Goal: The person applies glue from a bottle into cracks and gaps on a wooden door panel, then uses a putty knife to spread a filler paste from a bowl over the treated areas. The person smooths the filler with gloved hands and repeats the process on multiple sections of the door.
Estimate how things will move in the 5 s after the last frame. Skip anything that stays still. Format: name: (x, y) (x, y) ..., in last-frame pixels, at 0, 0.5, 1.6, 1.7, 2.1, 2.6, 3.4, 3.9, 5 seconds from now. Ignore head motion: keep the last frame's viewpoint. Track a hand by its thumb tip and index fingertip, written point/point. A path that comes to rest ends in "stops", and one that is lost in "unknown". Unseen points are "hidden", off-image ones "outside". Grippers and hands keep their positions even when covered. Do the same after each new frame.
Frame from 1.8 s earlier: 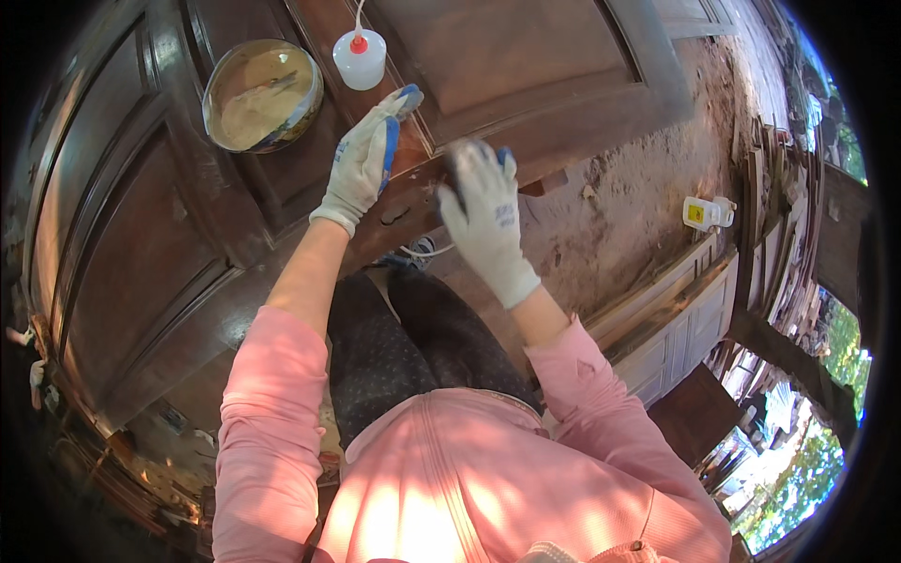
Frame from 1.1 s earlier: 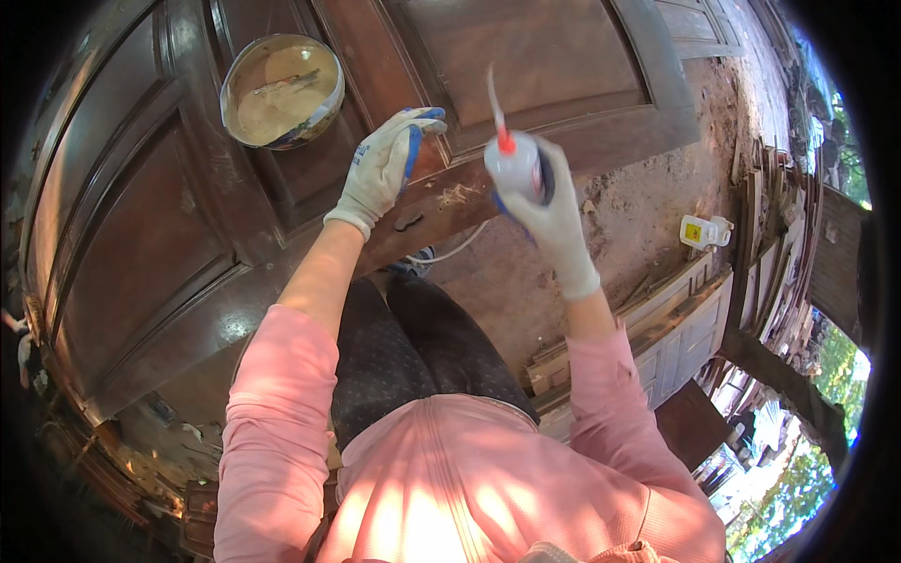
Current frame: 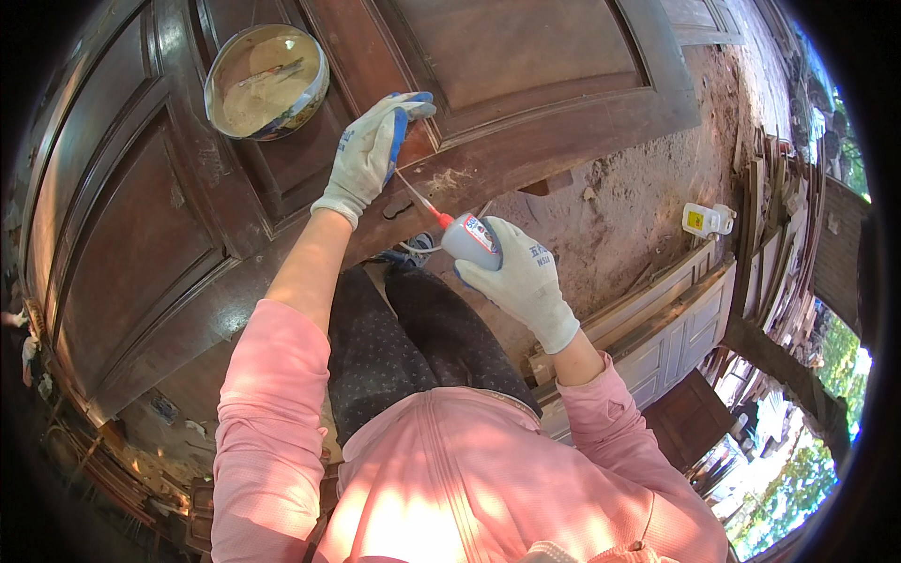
white glue bottle with red nozzle: (472, 241) (480, 240) (491, 235) (494, 234) (497, 238) (517, 285) (580, 282) (447, 274) (584, 280)
round bowl of tan filler: (268, 83) (268, 83) (268, 83) (268, 83) (268, 83) (268, 83) (270, 81) (275, 116) (508, 114)
left hand: (398, 114)/(426, 109) (398, 113)/(425, 109) (401, 113)/(424, 107) (400, 113)/(423, 107) (397, 113)/(421, 107) (396, 114)/(418, 101) (260, 134)/(237, 136) (263, 155)/(245, 122) (459, 133)/(438, 96)
right hand: (461, 266)/(483, 223) (467, 265)/(493, 222) (477, 258)/(505, 218) (479, 257)/(508, 216) (483, 261)/(510, 221) (493, 300)/(522, 263) (550, 278)/(578, 254) (425, 278)/(462, 240) (560, 274)/(580, 258)

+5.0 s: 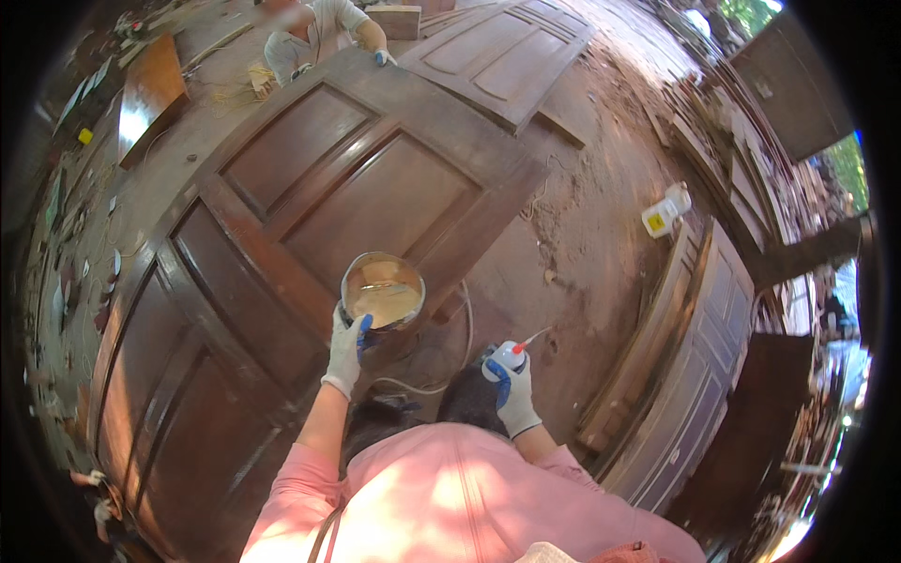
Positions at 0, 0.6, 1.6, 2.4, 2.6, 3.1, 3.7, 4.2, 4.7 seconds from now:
white glue bottle with red nozzle: (505, 360) (652, 334) (505, 131) (471, 119) stops
round bowl of tan filler: (383, 293) (415, 246) (432, 176) (435, 170) (433, 170) (442, 159) stops
left hand: (366, 317)/(352, 297) (399, 264)/(382, 262) (417, 201)/(396, 203) (423, 190)/(400, 201) (423, 192)/(400, 198) (421, 193)/(403, 189) (487, 167)/(484, 157) stops
right hand: (492, 365)/(508, 345) (636, 333)/(650, 326) (494, 151)/(501, 131) (457, 176)/(453, 172) (453, 176)/(447, 175) (505, 182)/(504, 178) (517, 212)/(501, 184) (513, 207)/(498, 176) (523, 202)/(513, 170)

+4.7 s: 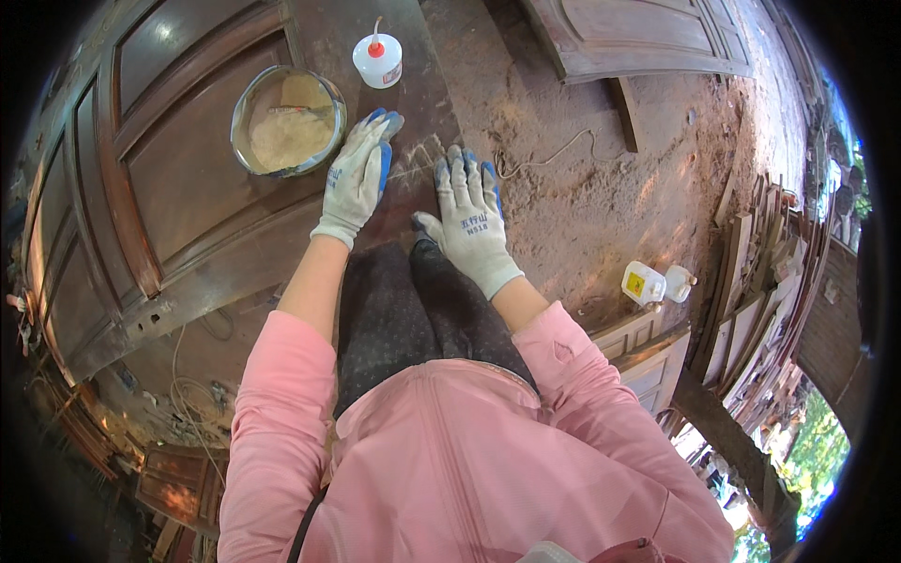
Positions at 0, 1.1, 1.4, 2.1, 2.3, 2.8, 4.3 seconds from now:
left hand: (378, 147)/(393, 121) (378, 149)/(391, 122) (379, 149)/(391, 122) (375, 146)/(386, 120) (358, 138)/(371, 117) (366, 142)/(386, 123) (379, 147)/(399, 125)
right hand: (415, 221)/(440, 163) (421, 218)/(438, 160) (432, 217)/(453, 162) (440, 215)/(464, 161) (376, 261)/(372, 209) (423, 205)/(449, 149) (428, 192)/(460, 150)

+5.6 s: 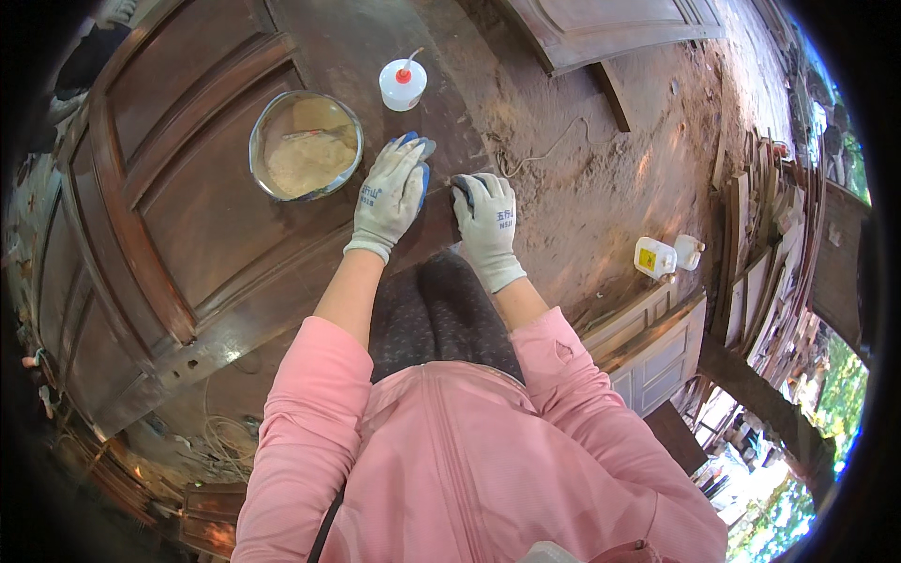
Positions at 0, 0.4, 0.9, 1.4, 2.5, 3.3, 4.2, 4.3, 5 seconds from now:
left hand: (418, 170)/(421, 144) (412, 169)/(421, 146) (414, 170)/(421, 147) (412, 170)/(420, 146) (422, 171)/(427, 145) (418, 172)/(421, 147) (413, 176)/(419, 151) (410, 176)/(417, 151) (387, 155)/(400, 136)
right hand: (457, 193)/(463, 179) (414, 235)/(431, 180) (431, 212)/(467, 164) (449, 217)/(479, 172) (300, 160)/(291, 150) (482, 173)/(501, 162) (461, 177)/(496, 133) (457, 179)/(501, 127) (376, 261)/(377, 209)

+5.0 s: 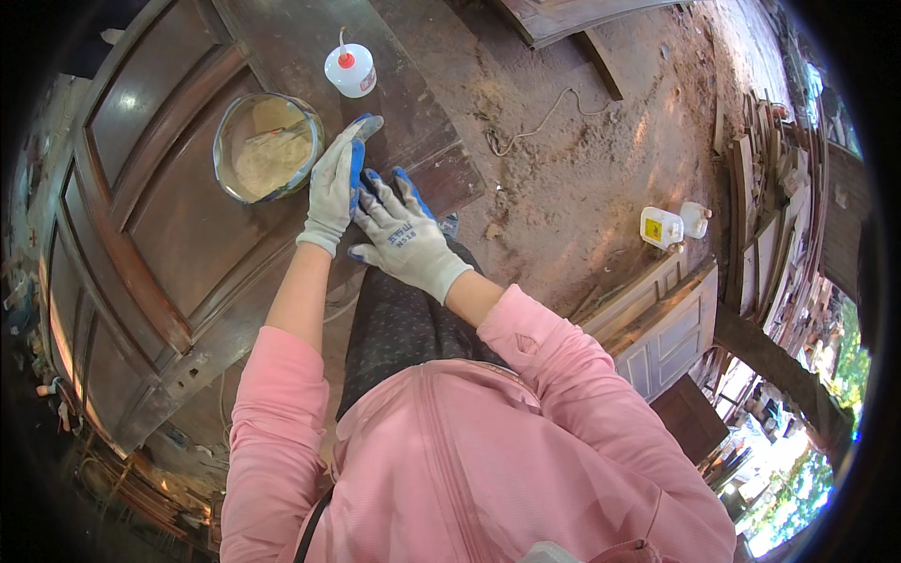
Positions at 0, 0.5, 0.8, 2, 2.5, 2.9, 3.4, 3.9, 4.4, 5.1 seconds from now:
white glue bottle with red nozzle: (351, 70) (351, 70) (352, 67) (434, 249) (432, 249) (446, 242) (462, 234) (460, 239) (461, 235) (480, 225)
right hand: (355, 253)/(352, 200) (415, 128)/(441, 74) (340, 99)/(363, 38) (423, 269)/(446, 235) (422, 271)/(445, 238) (433, 262)/(458, 233) (449, 250)/(475, 226) (445, 258)/(471, 229) (446, 253)/(472, 227) (463, 242)/(493, 220)

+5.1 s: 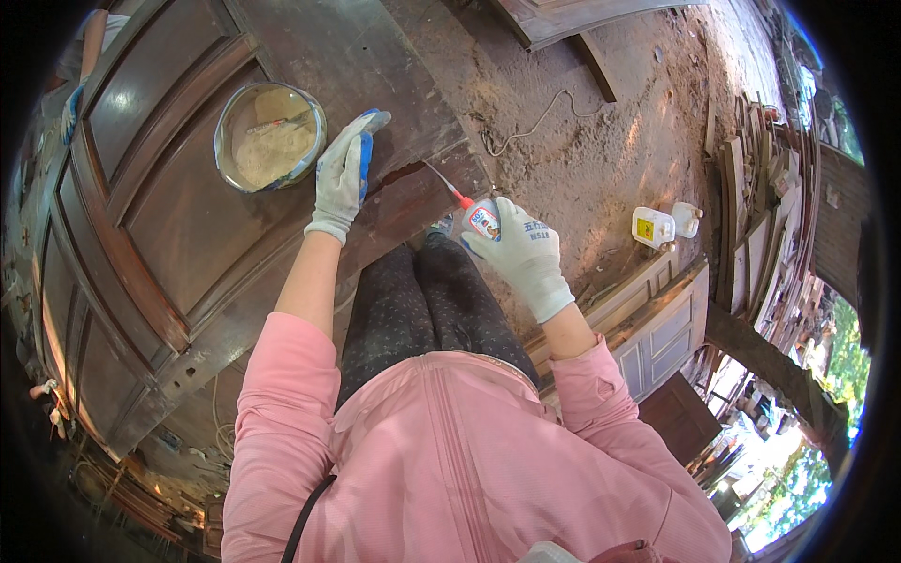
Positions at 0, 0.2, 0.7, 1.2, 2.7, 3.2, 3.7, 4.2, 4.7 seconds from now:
white glue bottle with red nozzle: (484, 220) (489, 216) (504, 208) (516, 203) (534, 218) (562, 202) (606, 127) (640, 72) outside
round bowl of tan filler: (270, 137) (270, 137) (270, 137) (270, 137) (287, 127) (289, 172) (336, 101) (313, 97) (271, 11)
right hand: (466, 237)/(495, 216) (469, 234)/(498, 210) (484, 222)/(514, 205) (497, 214)/(527, 200) (510, 229)/(535, 196) (543, 205)/(567, 179) (591, 127)/(606, 106) (632, 70)/(640, 58) outside

